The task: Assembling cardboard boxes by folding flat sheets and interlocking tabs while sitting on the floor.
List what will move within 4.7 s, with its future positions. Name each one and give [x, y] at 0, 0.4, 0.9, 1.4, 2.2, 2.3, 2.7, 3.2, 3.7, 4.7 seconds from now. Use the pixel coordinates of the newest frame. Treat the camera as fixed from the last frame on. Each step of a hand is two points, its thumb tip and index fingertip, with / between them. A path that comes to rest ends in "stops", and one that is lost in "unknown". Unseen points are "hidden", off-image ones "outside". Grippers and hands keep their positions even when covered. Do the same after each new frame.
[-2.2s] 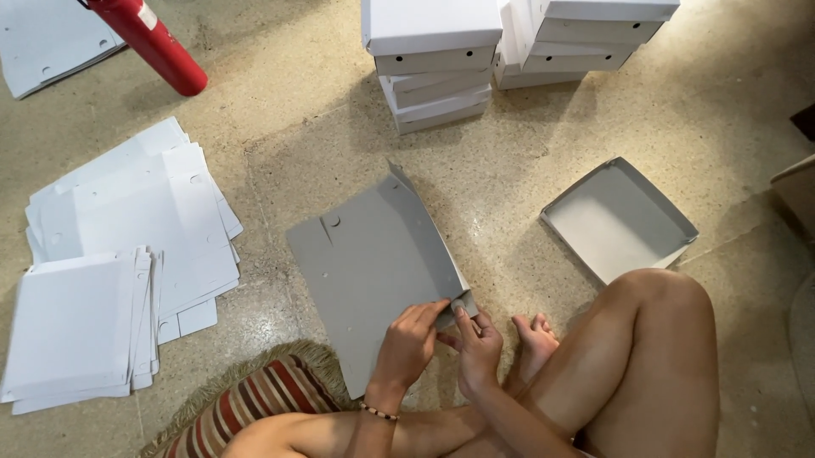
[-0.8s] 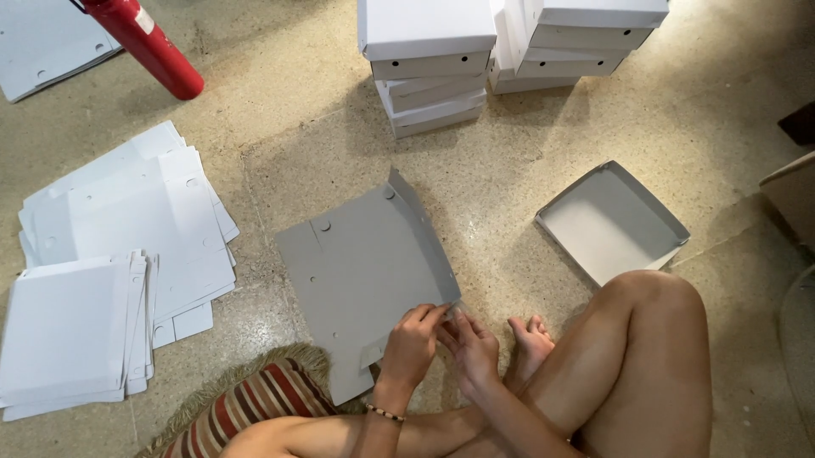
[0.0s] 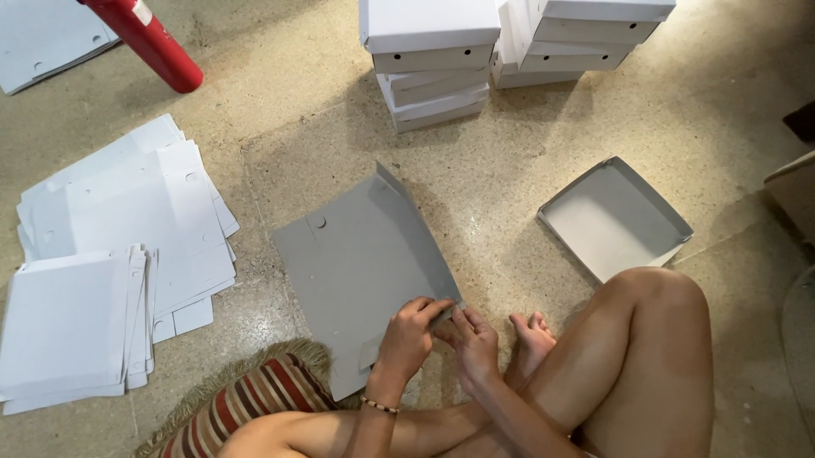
grey and white cardboard box base: [364, 274] [364, 276] [371, 279] [398, 253] [401, 241] [402, 242] [406, 234] [405, 234] [398, 237] [370, 272]
left hand: [427, 325]/[451, 302] [446, 318]/[455, 300] [432, 333]/[439, 286] [406, 377]/[406, 317] [420, 325]/[420, 332] [426, 318]/[422, 316] [431, 299]/[429, 303] [429, 300]/[430, 303] [433, 310]/[434, 304] [347, 330]/[299, 304]
right hand: [455, 313]/[445, 308] [460, 323]/[448, 302] [450, 301]/[470, 295] [478, 256]/[494, 259] [463, 298]/[461, 308] [455, 306]/[456, 312] [442, 311]/[447, 321] [438, 312]/[442, 320] [442, 315]/[434, 316] [472, 274]/[493, 266]

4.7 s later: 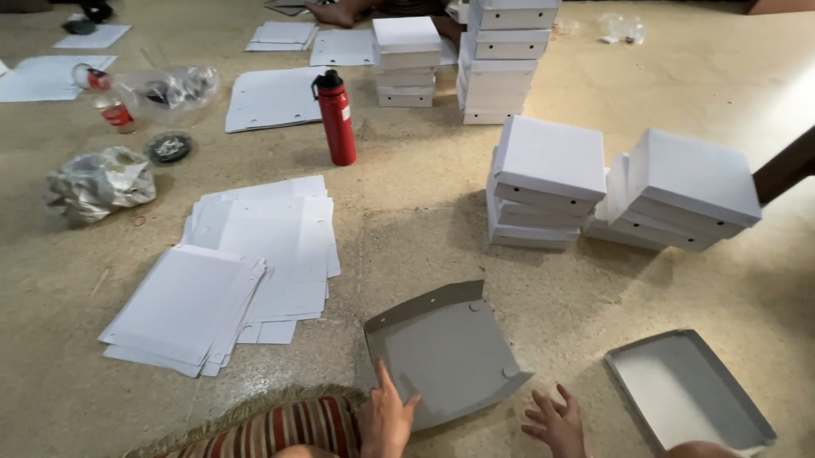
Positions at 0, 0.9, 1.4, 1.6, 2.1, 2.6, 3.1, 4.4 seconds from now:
grey and white cardboard box base: [446, 356] [466, 371] [468, 373] [468, 372] [459, 370] stops
left hand: [409, 402]/[377, 361] [503, 446]/[499, 404] [518, 441]/[509, 389] [519, 439]/[508, 389] [518, 433]/[510, 389] [513, 421]/[509, 389] [510, 419]/[505, 392] [507, 431]/[505, 416]
right hand: [539, 393]/[558, 395] [517, 416]/[510, 411] [533, 420]/[547, 408] [541, 384]/[563, 369] [510, 347]/[514, 351] [534, 385]/[542, 382] [525, 424]/[527, 433] [517, 425]/[512, 427]

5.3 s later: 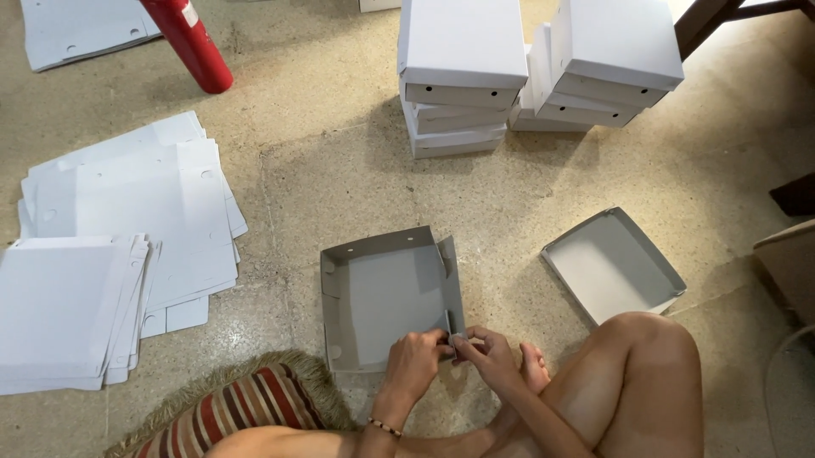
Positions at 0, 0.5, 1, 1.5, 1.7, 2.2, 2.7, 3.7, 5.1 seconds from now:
grey and white cardboard box base: [390, 300] [394, 313] [389, 346] [389, 345] [391, 345] [391, 345] [393, 345] [431, 321] [341, 304]
white cardboard box lid with grey inside: [614, 267] [614, 267] [614, 267] [614, 267] [614, 267] [614, 267] [614, 267] [614, 267] [430, 309]
left hand: [446, 348]/[444, 350] [449, 370]/[449, 354] [460, 314]/[443, 296] [451, 325]/[452, 297] [449, 325]/[452, 299] [451, 325]/[455, 299] [459, 329]/[461, 304] [378, 316]/[340, 286] [371, 363]/[351, 357]
right hand: [457, 344]/[454, 345] [463, 344]/[467, 361] [461, 336]/[463, 321] [467, 322]/[459, 306] [470, 312]/[459, 304] [470, 311]/[457, 305] [465, 312]/[462, 314] [479, 269]/[481, 271] [472, 306]/[482, 294]

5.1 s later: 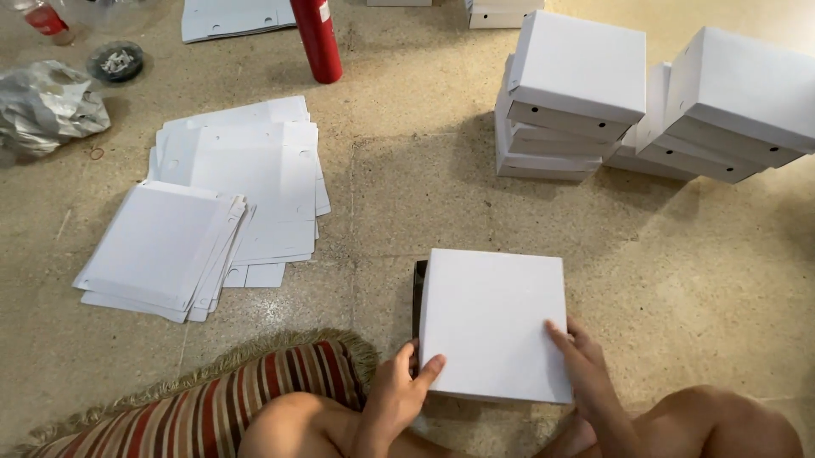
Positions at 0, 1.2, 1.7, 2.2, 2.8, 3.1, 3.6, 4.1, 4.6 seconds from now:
grey and white cardboard box base: [419, 295] [467, 384] [463, 385] [471, 413] [485, 285] hidden hidden hidden hidden
white cardboard box lid with grey inside: [494, 324] [472, 318] [469, 320] [478, 350] [483, 361] [478, 366] [476, 369] [477, 365] [531, 302]
left hand: [440, 357]/[416, 348] [419, 344]/[398, 332] [415, 330]/[390, 321] [440, 277]/[426, 267] [440, 293]/[428, 287] [451, 297]/[434, 287] [445, 293]/[436, 294] [440, 326]/[426, 337] [418, 299]/[433, 305]
right hand: [550, 329]/[558, 321] [532, 374]/[532, 363] [536, 359]/[540, 344] [533, 295]/[532, 284] [538, 309]/[535, 300] [528, 313]/[526, 307] [526, 314]/[523, 308] [537, 362]/[540, 366] [596, 327]/[600, 306]

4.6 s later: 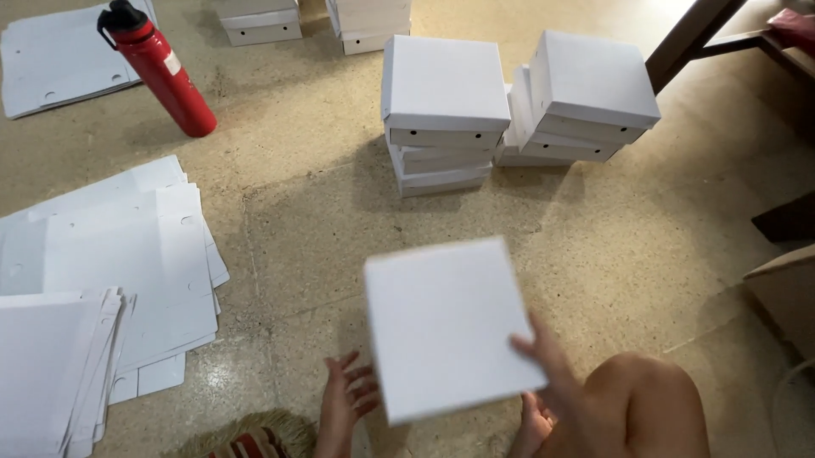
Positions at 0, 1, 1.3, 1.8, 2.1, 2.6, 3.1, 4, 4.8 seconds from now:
white cardboard box lid with grey inside: [452, 328] [440, 49] [440, 49] [440, 49] [440, 49] [440, 49] [440, 49] hidden hidden
flat cardboard lid sheet, white and grey: [45, 375] [45, 375] [45, 375] [45, 375] [2, 354] [6, 376] [256, 320] [427, 307] [411, 295]
left hand: [333, 364]/[358, 359] [392, 401]/[376, 407] [241, 412]/[222, 409] [83, 403]/outside [76, 392]/[37, 379] [97, 410]/[76, 382] [223, 403]/[212, 363] [431, 404]/[420, 376] [438, 386]/[443, 376]
right hand: [515, 341]/[518, 312] [500, 142]/[502, 158] [369, 346]/[365, 317] [358, 370]/[356, 349] [354, 372]/[350, 346] [347, 376]/[342, 353] [431, 338]/[408, 330] [448, 380]/[443, 382] [448, 390]/[445, 360]

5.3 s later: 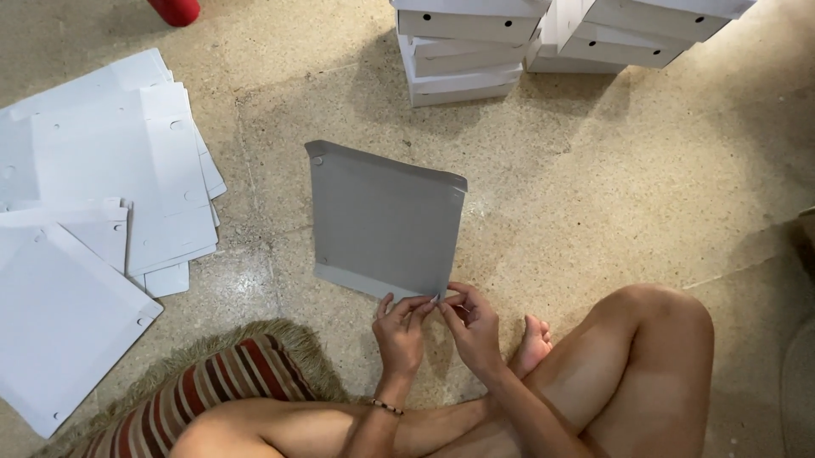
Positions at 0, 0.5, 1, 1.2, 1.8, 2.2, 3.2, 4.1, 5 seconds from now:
flat cardboard lid sheet, white and grey: [386, 223] [375, 226] [402, 225] [400, 235] [389, 245] [387, 249] [376, 242] [363, 266] [408, 321]
left hand: [429, 306]/[433, 305] [435, 310]/[436, 306] [439, 312]/[440, 299] [433, 317]/[440, 304] [424, 319]/[437, 310] [427, 316]/[436, 304] [429, 313]/[434, 305] [432, 322]/[425, 315] [460, 255]/[473, 246]
right hand: [442, 311]/[446, 286] [441, 314]/[444, 295] [454, 316]/[452, 282] [446, 304]/[443, 286] [440, 315]/[443, 294] [440, 318]/[446, 292] [445, 327]/[447, 303] [449, 334]/[441, 295] [475, 277]/[474, 263]

